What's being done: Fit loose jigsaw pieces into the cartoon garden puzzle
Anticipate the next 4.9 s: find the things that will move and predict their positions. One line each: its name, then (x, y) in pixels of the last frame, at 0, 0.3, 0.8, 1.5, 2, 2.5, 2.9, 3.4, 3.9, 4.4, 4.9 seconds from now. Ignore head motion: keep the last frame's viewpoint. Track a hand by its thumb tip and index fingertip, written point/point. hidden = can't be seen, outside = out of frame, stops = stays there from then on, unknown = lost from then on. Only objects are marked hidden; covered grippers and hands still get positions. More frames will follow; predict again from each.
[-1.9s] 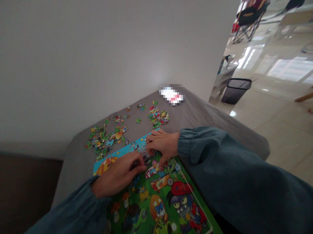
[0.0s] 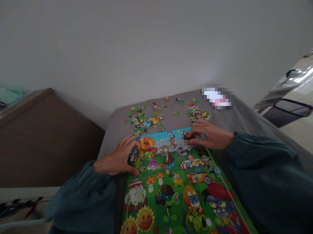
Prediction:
light blue jigsaw piece: hidden hidden hidden hidden hidden hidden (146, 121) (145, 124) (179, 143) (186, 123) (170, 129)
left hand: (139, 175)/(138, 152) (139, 177)/(139, 153) (139, 176)/(138, 153) (139, 175)/(137, 153) (137, 171)/(138, 152) (148, 124)/(147, 121) (152, 124)/(148, 120) (146, 128)/(147, 118) (173, 144)/(183, 135) (146, 134)/(147, 129) (164, 155)/(167, 144)
right hand: (189, 143)/(189, 139) (189, 143)/(189, 139) (189, 144)/(189, 140) (189, 144)/(189, 140) (189, 143)/(188, 139) (187, 134)/(187, 136) (187, 133)/(187, 134) (188, 133)/(187, 134) (182, 144)/(171, 132) (187, 124)/(185, 120) (171, 130)/(168, 128)

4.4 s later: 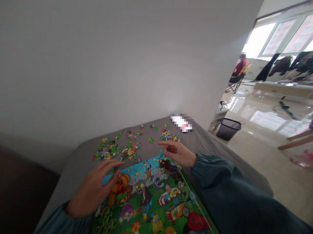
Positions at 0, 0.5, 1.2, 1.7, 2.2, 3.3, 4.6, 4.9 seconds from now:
light blue jigsaw piece: (162, 153) (148, 161) (143, 164) (153, 162) (153, 161) hidden hidden hidden
left hand: (121, 173)/(123, 165) (142, 196)/(146, 179) (141, 196)/(146, 179) stops
right hand: (162, 154)/(161, 149) (148, 162)/(146, 160) (144, 166)/(141, 165) (153, 162)/(151, 161) (154, 162)/(153, 161) (158, 176)/(152, 167) (157, 185)/(153, 169) (156, 183)/(151, 167)

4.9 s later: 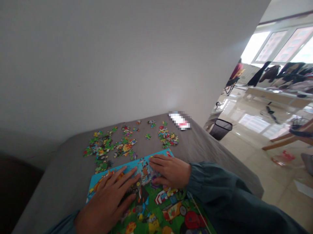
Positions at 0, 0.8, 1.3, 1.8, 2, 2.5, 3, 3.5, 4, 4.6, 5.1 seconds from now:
right hand: (153, 182)/(148, 164) (158, 161)/(155, 159) (157, 162)/(156, 160) (157, 162)/(155, 160) (158, 162)/(156, 160) (160, 163)/(155, 161) (159, 162)/(153, 160) (166, 162)/(163, 149) (167, 163)/(163, 140) (162, 126)/(162, 124) (168, 142)/(165, 136)

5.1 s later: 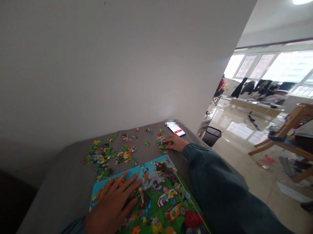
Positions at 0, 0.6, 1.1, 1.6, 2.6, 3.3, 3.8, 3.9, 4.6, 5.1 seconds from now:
dark multicolored jigsaw piece: hidden hidden hidden hidden (107, 202) (96, 219) (107, 221) (107, 219) (99, 207) (100, 210)
left hand: (137, 198)/(142, 181) (132, 193)/(137, 175) (159, 147)/(160, 141) (158, 138)/(157, 138) (108, 209)/(112, 199) (95, 211)/(109, 201) (111, 233)/(111, 215) (110, 230)/(111, 213) (98, 203)/(103, 204) (101, 211)/(105, 206)
right hand: (166, 148)/(163, 143) (169, 145)/(163, 141) (169, 156)/(163, 149) (164, 144)/(160, 141) (163, 147)/(158, 143) (165, 147)/(159, 146) stops

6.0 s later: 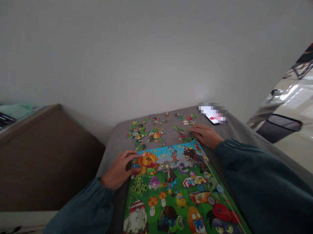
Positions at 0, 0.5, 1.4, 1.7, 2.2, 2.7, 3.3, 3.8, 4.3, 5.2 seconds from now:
light blue jigsaw piece: hidden hidden (177, 144) (166, 144) (166, 145) (166, 148) (165, 148) (165, 148) (165, 148) hidden
left hand: (141, 168)/(142, 158) (140, 168)/(141, 154) (136, 217)/(150, 169) (137, 217)/(151, 168) (135, 218)/(150, 168) (135, 220)/(150, 168) (135, 220)/(150, 168) (133, 202)/(145, 163) (163, 133)/(162, 129) unknown
right hand: (195, 133)/(187, 131) (194, 133)/(187, 131) (178, 146)/(175, 141) (171, 145)/(165, 144) (169, 146)/(163, 145) (169, 149)/(164, 148) (173, 161)/(173, 160) (174, 162)/(173, 159) (174, 161)/(171, 157) (189, 132)/(186, 132)

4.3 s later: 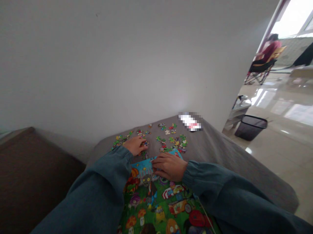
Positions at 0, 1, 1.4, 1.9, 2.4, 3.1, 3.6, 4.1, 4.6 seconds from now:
gray-purple jigsaw piece: hidden hidden hidden hidden hidden (160, 128) (166, 139) (159, 169) (160, 172)
right hand: (155, 174)/(154, 170) (169, 143)/(167, 143) (181, 133)/(178, 131) (173, 139)/(171, 135) (173, 138)/(172, 137) (174, 138)/(172, 137) (168, 139)/(164, 134) (160, 172)/(159, 170) (160, 175)/(159, 173)

